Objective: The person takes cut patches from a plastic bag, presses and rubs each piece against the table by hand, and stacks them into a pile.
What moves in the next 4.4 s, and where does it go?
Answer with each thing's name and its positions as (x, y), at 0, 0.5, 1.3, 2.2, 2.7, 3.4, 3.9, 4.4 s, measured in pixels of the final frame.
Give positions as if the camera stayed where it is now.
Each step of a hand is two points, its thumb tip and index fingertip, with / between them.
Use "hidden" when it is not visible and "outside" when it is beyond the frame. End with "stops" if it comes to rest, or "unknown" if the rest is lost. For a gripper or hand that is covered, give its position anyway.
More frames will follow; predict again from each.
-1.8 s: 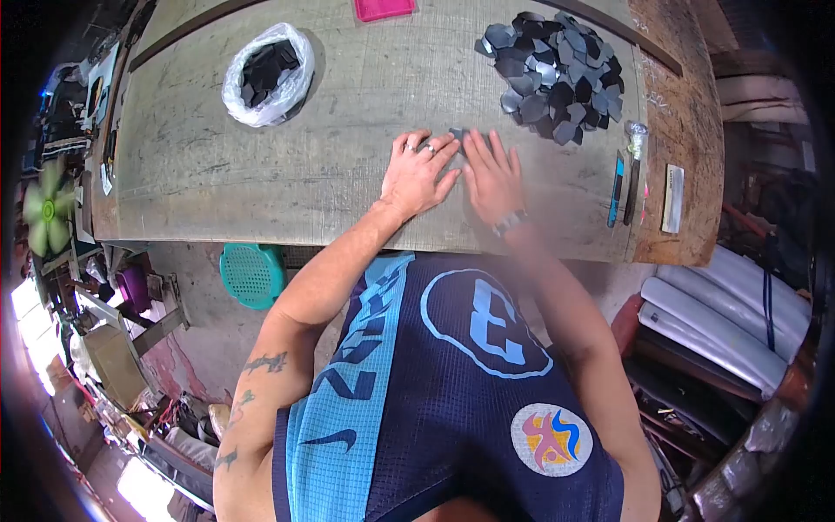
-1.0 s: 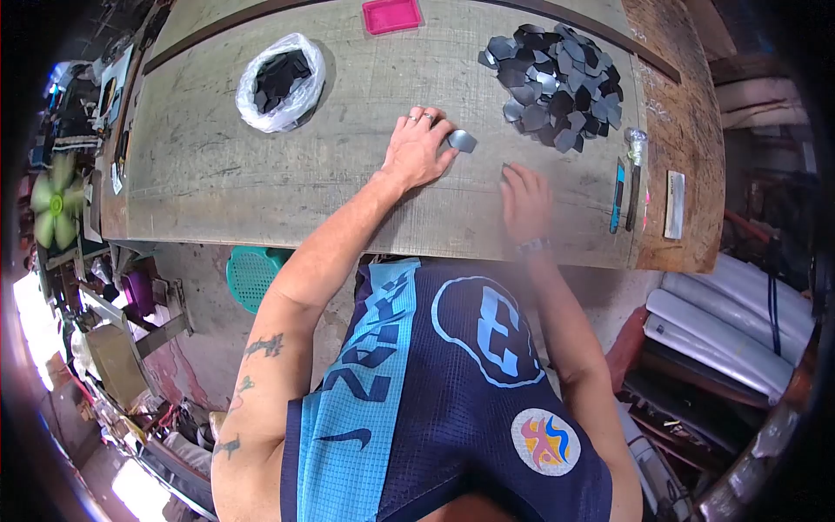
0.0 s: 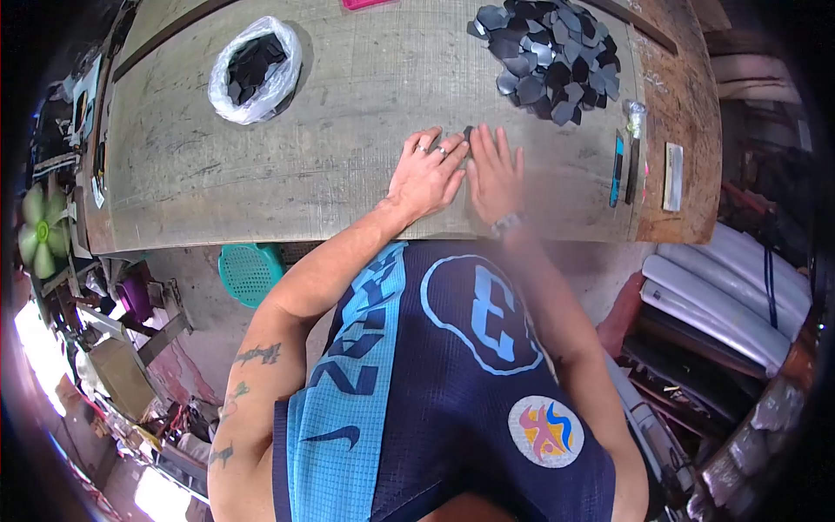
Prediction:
dark gray cut patch: hidden hidden hidden (476, 140) (387, 100) (270, 67) stops
left hand: (458, 175)/(465, 147) (459, 171)/(464, 147) (458, 169)/(463, 148) (482, 158)/(468, 129) (458, 178)/(456, 166) (268, 74)/(260, 58) (403, 53)/(401, 43) (482, 74)/(484, 39)
right hand: (470, 165)/(473, 134) (473, 166)/(476, 133) (470, 163)/(477, 131) (532, 176)/(551, 150) (532, 177)/(549, 151) (536, 174)/(551, 150) (540, 176)/(556, 153) (542, 178)/(559, 157)

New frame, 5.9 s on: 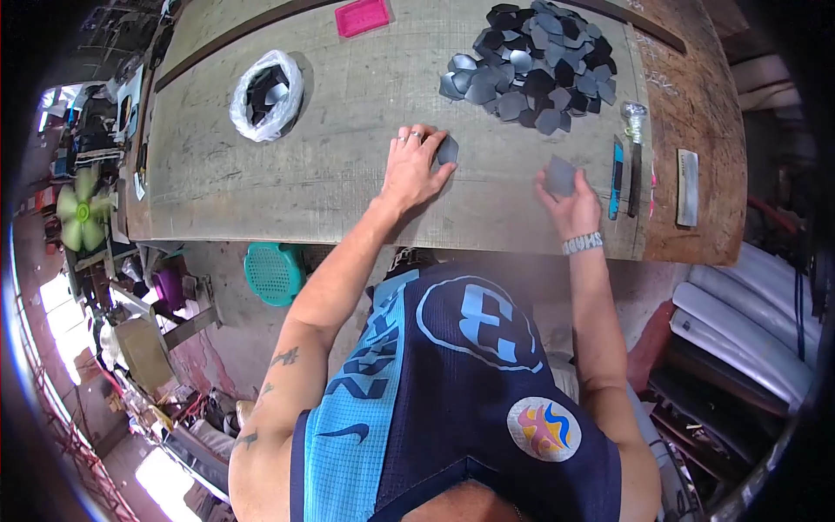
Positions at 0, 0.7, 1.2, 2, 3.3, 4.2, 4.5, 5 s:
small gray sandpaper piece: (560, 176) (448, 146) (449, 148) (442, 143) (447, 149) (482, 172) (483, 162) (484, 147)
dark gray cut patch: (446, 150) hidden hidden hidden hidden (445, 148) (429, 153) (433, 158)
left hand: (451, 164)/(437, 128) (436, 198)/(436, 163) (437, 196)/(436, 163) (439, 198)/(438, 164) (442, 196)/(438, 165) (427, 158)/(442, 121) (429, 165)/(418, 140) (441, 192)/(429, 171)
right hand: (577, 168)/(556, 163) (446, 179)/(450, 146) (449, 177)/(455, 147) (442, 169)/(442, 141) (447, 174)/(451, 144) (479, 196)/(482, 171) (502, 171)/(499, 161) (493, 137)/(485, 132)

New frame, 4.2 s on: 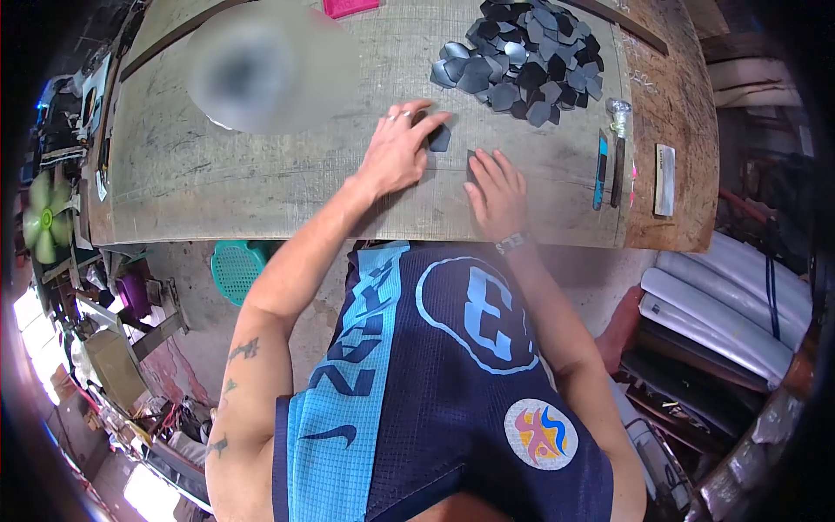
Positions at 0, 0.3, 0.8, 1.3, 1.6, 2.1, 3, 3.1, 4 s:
small gray sandpaper piece: (474, 162) (475, 152) (476, 137) (427, 141) (426, 133) (426, 143) (429, 143) (423, 134) (426, 141)
dark gray cut patch: (438, 137) (419, 142) (426, 146) hidden hidden hidden hidden hidden hidden
left hand: (418, 147)/(436, 109) (419, 154)/(408, 128) (433, 182)/(420, 160) (430, 199)/(427, 167) stops
right hand: (470, 186)/(473, 161) (496, 161)/(492, 151) (487, 127)/(476, 122) (434, 167)/(433, 137) (423, 165)/(427, 134) (432, 172)/(429, 144) (435, 177)/(432, 146) (426, 166)/(425, 134) (432, 175)/(431, 144)

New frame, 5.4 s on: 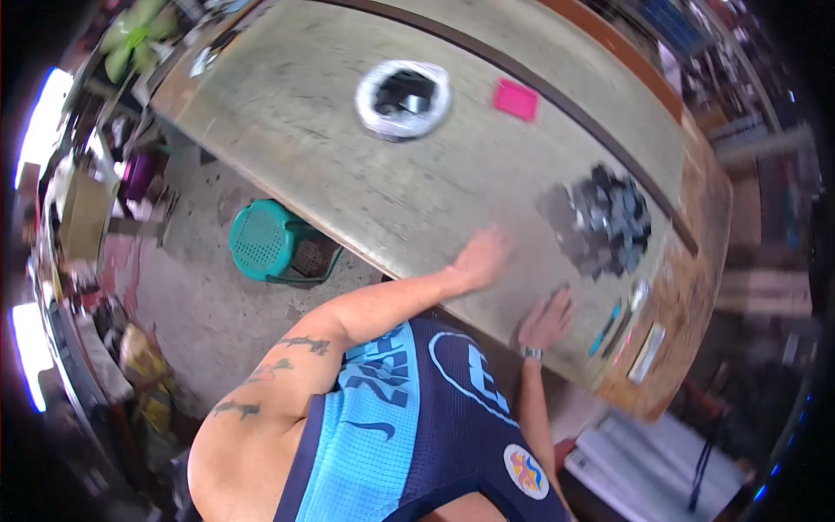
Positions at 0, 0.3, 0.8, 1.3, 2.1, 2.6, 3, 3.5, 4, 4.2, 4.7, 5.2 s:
small gray sandpaper piece: (558, 295) (559, 295) (560, 297) (560, 295) (561, 293) (560, 294) (524, 278) (465, 254) (478, 231) (477, 226) (538, 102) (532, 93)
dark gray cut patch: hidden hidden hidden (547, 202) (544, 199) (535, 197) (526, 192) (482, 181) stops
left hand: (505, 267)/(508, 251) (463, 195)/(461, 191) (394, 52)/(393, 51) (540, 211)/(546, 190) (546, 185)/(539, 186) (532, 200)/(527, 183) (522, 178)/(519, 179) (460, 240)/(462, 236) (473, 229)/(473, 219) (478, 221)/(475, 215) (467, 190)/(466, 170) (471, 193)/(470, 165)
right hand: (540, 301)/(563, 288) (543, 301)/(566, 289) (544, 303)/(566, 290) (543, 300)/(566, 290) (542, 300)/(565, 291) (544, 300)/(567, 291) (557, 299)/(564, 293) (484, 249)/(467, 245) (488, 224)/(482, 224) (485, 217)/(474, 216) (533, 98)/(535, 97) (530, 91)/(531, 87)

